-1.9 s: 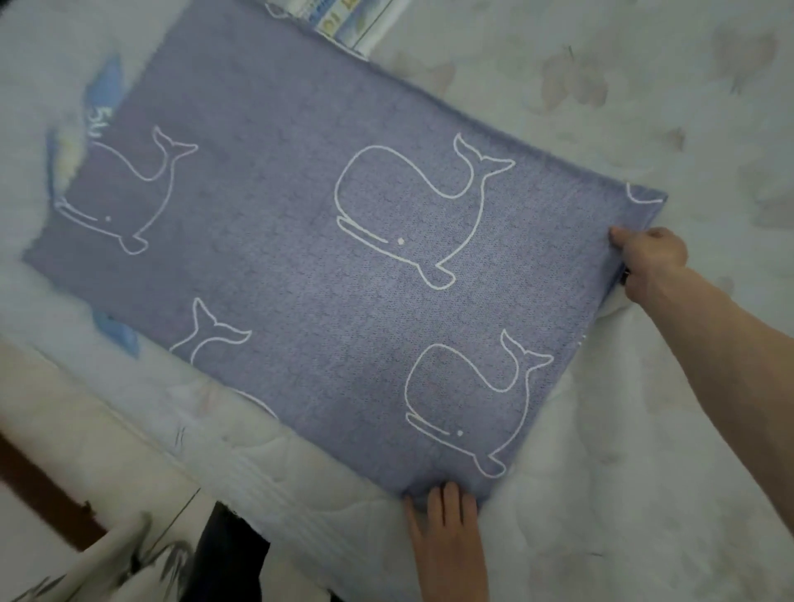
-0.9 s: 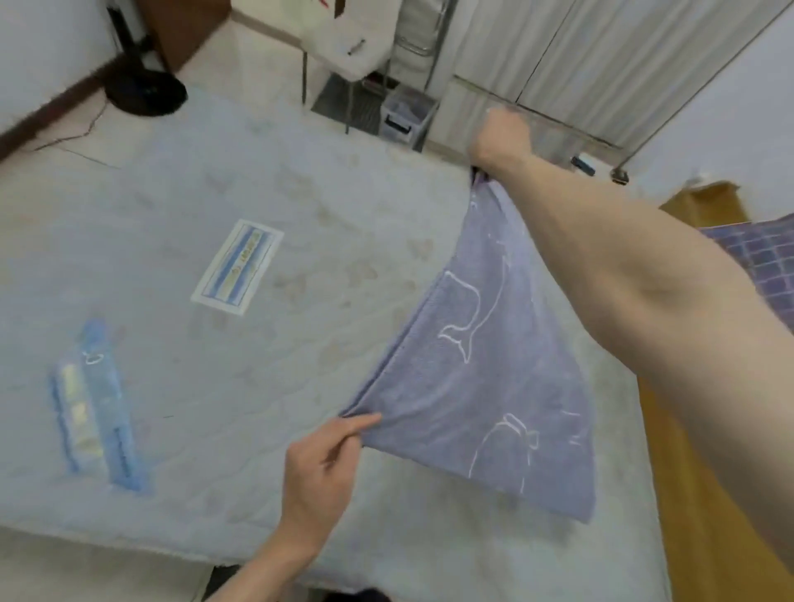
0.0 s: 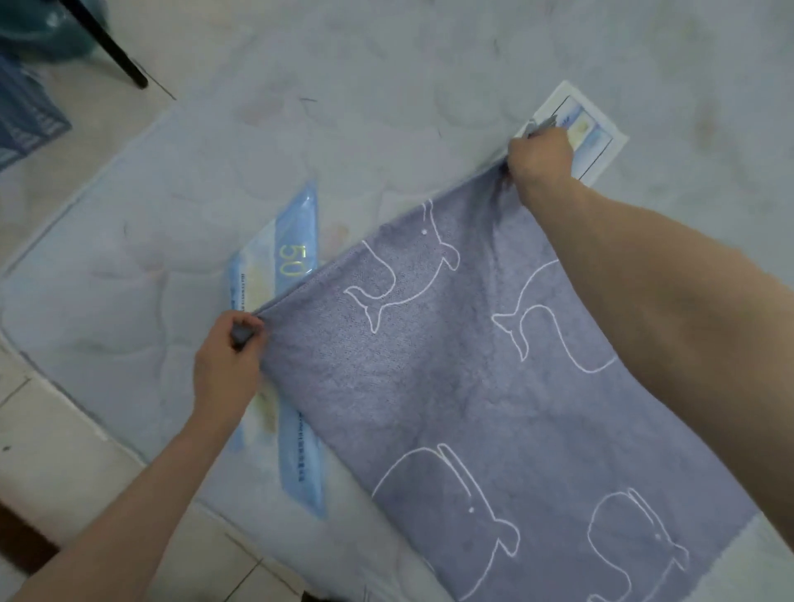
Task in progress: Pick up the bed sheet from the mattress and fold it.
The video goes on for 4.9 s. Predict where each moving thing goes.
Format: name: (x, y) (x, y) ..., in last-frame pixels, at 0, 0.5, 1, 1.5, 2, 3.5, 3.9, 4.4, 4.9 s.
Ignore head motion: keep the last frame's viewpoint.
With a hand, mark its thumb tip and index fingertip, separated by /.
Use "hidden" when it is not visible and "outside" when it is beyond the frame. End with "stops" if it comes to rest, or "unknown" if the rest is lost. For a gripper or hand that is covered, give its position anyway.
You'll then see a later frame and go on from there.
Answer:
purple whale-print bed sheet: (496, 385) (543, 439) (626, 530) (615, 526) (635, 537) (642, 527) (638, 563) (619, 565) (622, 564)
left hand: (265, 335)/(261, 326) (311, 438)/(309, 434) outside outside outside (436, 600)/(436, 589) (425, 552)/(426, 553) (397, 540)/(419, 516) (454, 553)/(426, 516)
right hand: (520, 145)/(518, 148) (632, 215)/(625, 223) outside/(785, 436) (778, 493)/(787, 499) (791, 482)/outside (600, 585)/(593, 573) outside outside outside

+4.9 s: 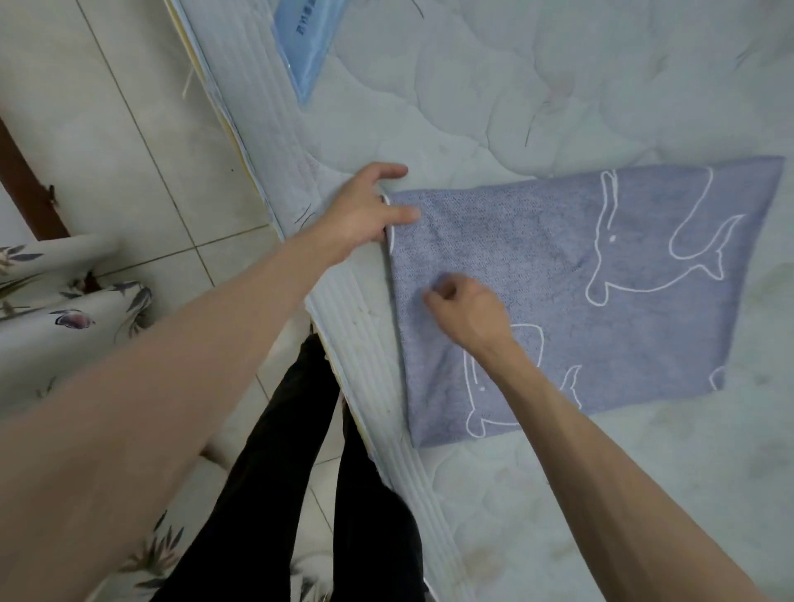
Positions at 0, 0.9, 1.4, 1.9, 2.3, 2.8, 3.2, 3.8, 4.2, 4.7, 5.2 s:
purple whale-print bed sheet: (577, 298) (564, 302) (552, 311) (566, 286) (576, 282) (585, 318) (628, 316) (641, 330) (631, 329) (606, 323) (600, 308)
left hand: (417, 217)/(406, 178) (411, 261)/(392, 248) (555, 296)/(570, 261) (526, 287)/(551, 250) (522, 286)/(544, 249) (653, 294)/(702, 284) (704, 332)/(735, 329) (699, 287)/(714, 296) (684, 284)/(703, 302) (730, 178)/(752, 151) (739, 160)/(754, 154)
right hand: (422, 291)/(431, 302) (654, 221)/(642, 217) (789, 199)/outside (780, 198)/(758, 198) (723, 262)/(730, 262) (684, 362)/(698, 351) (695, 393)/(703, 395) (671, 400)/(683, 401) (648, 389)/(675, 385) (709, 380)/(690, 393) (711, 383)/(692, 395)

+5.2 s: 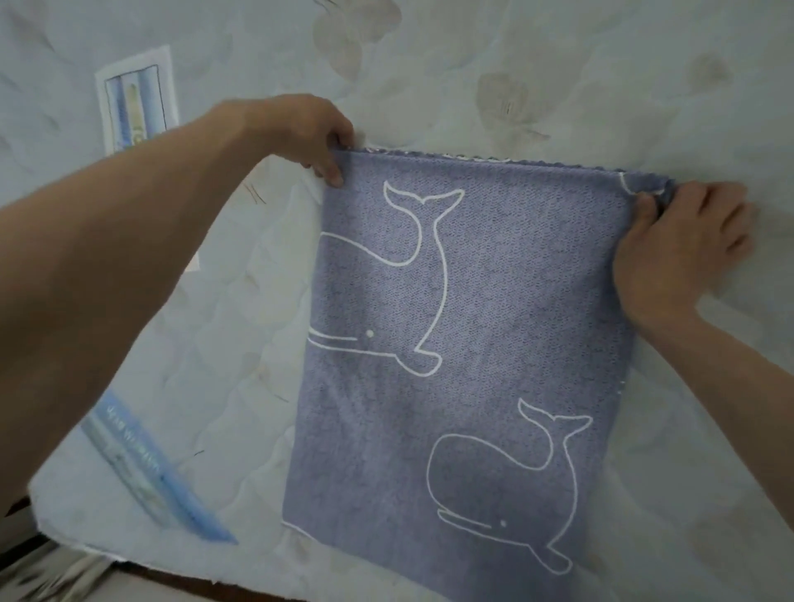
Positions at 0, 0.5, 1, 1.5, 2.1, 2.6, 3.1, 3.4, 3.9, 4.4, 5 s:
purple whale-print bed sheet: (459, 360) (459, 362) (463, 340) (427, 333) (432, 327) (411, 341) (410, 340) (441, 336) (470, 317) (478, 309) (453, 331)
left hand: (334, 187)/(338, 159) (328, 188)/(332, 162) (325, 216)/(301, 208) (290, 270)/(276, 253) (314, 445)/(279, 426) (468, 448)/(425, 407) (553, 545)/(527, 480) (407, 251)/(360, 191) (384, 97)/(375, 78) (252, 211)/(268, 191) (311, 331)/(288, 334)
right hand: (653, 195)/(686, 205) (652, 197)/(681, 207) (693, 191)/(707, 208) (508, 193)/(553, 142) (361, 134)/(363, 67) (476, 238)/(449, 186) (571, 207)/(606, 146) (620, 221)/(665, 199) (683, 180)/(720, 172) (686, 368)/(667, 350) (574, 479)/(564, 473)

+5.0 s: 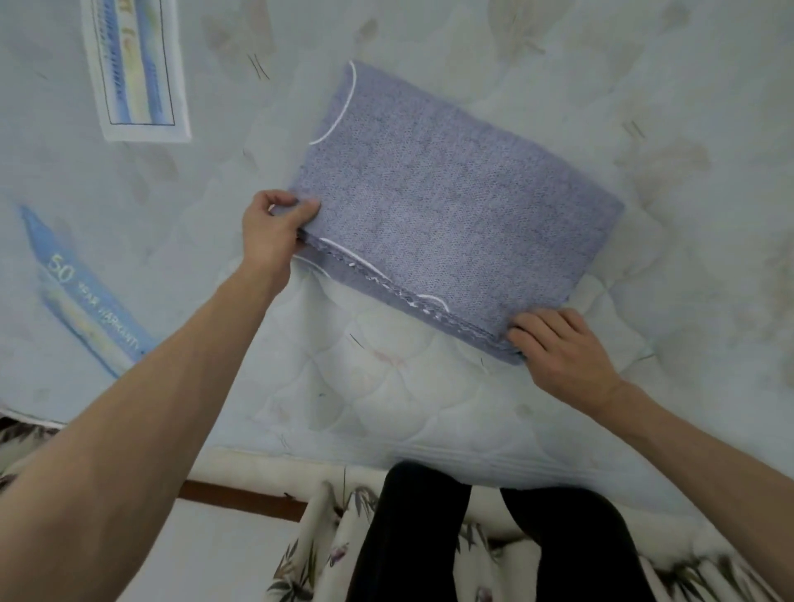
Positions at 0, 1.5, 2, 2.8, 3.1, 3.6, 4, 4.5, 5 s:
purple whale-print bed sheet: (447, 211) (429, 230) (476, 239) (542, 245) (526, 239) (518, 245) (509, 246) (487, 240) (480, 233)
left hand: (317, 204)/(295, 204) (537, 353)/(520, 319) (576, 308)/(515, 261) (585, 256)/(582, 228) (598, 263)/(576, 221) (563, 290)/(565, 243) (541, 303)/(536, 254) (544, 316)/(539, 260) (563, 307)/(539, 263)
right hand: (524, 329)/(516, 331) (610, 279)/(595, 274) (631, 254)/(578, 262) (661, 247)/(591, 256) (626, 267)/(564, 260) (615, 262)/(566, 244) (634, 230)/(564, 224) (643, 219)/(600, 219) (662, 203)/(587, 214)

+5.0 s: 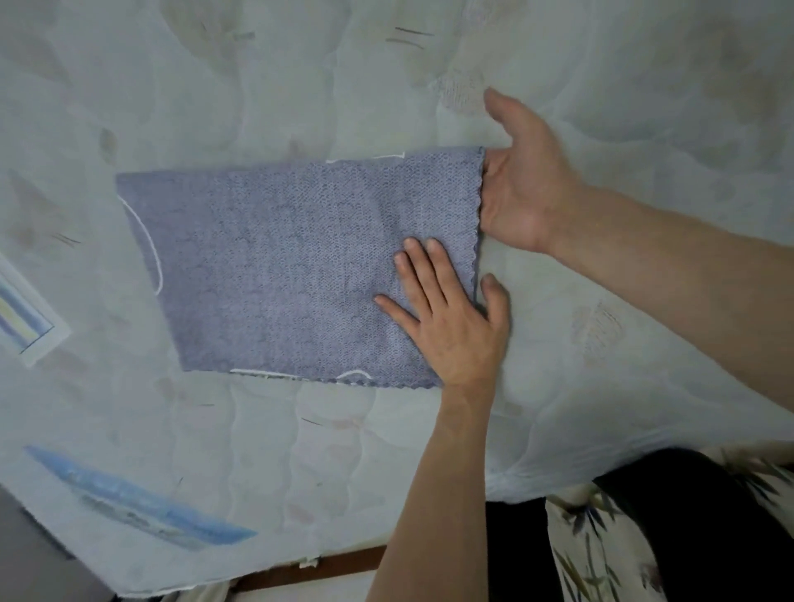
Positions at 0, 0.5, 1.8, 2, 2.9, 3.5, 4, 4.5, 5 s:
purple whale-print bed sheet: (316, 267) (323, 232) (315, 249) (304, 252) (318, 244) (349, 238) (335, 223) (328, 230) (441, 302)
left hand: (478, 274)/(419, 244) (502, 296)/(462, 247) (192, 224)/(156, 226) (191, 225)/(159, 227) (185, 223)/(159, 224) (244, 72)/(205, 13) (295, 156)/(251, 92) (321, 339)/(321, 353) (447, 459)/(445, 437)
right hand: (483, 95)/(421, 165) (501, 172)/(475, 177) (91, 121)/(173, 132) (135, 147)/(194, 123) (296, 189)/(248, 135) (397, 211)/(391, 140) (435, 203)/(435, 130) (510, 187)/(509, 173) (630, 358)/(639, 329)

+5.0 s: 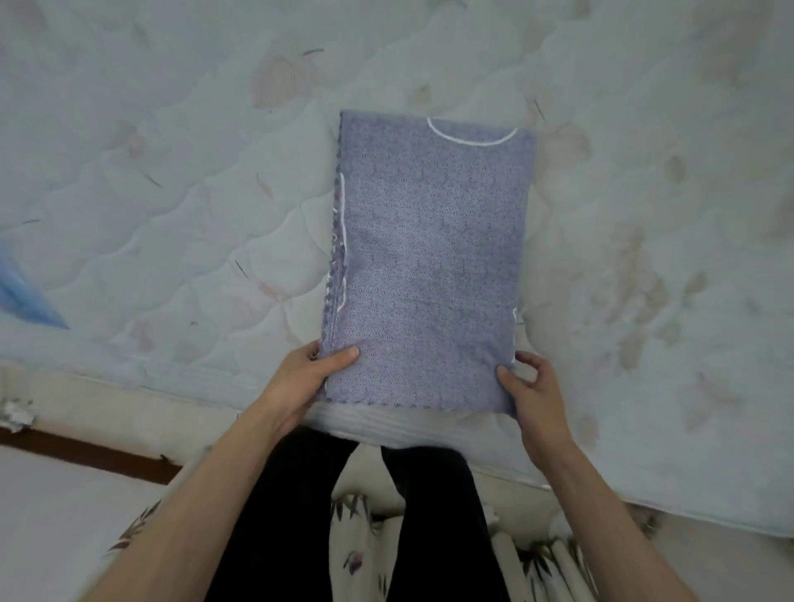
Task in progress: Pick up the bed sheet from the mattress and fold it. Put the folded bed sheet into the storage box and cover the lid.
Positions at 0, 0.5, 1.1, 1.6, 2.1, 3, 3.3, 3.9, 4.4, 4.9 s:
purple whale-print bed sheet: (428, 261) (425, 278) (424, 262) (426, 266) (423, 269) (430, 217) stops
left hand: (358, 354)/(351, 348) (312, 377)/(336, 320) (334, 320)/(370, 305) (346, 323)/(380, 314) (352, 322)/(385, 322) (351, 216)/(372, 224) (364, 243)/(368, 237) (357, 226)/(361, 238) (425, 209)/(405, 159) (385, 183)/(352, 143)
right hand: (498, 368)/(513, 356) (512, 387)/(504, 378) (494, 334)/(461, 330) (483, 336)/(453, 332) (482, 336)/(451, 331) (502, 235)/(485, 247) (517, 227)/(512, 260) (524, 222)/(512, 253) (448, 206)/(476, 154) (459, 196)/(495, 148)

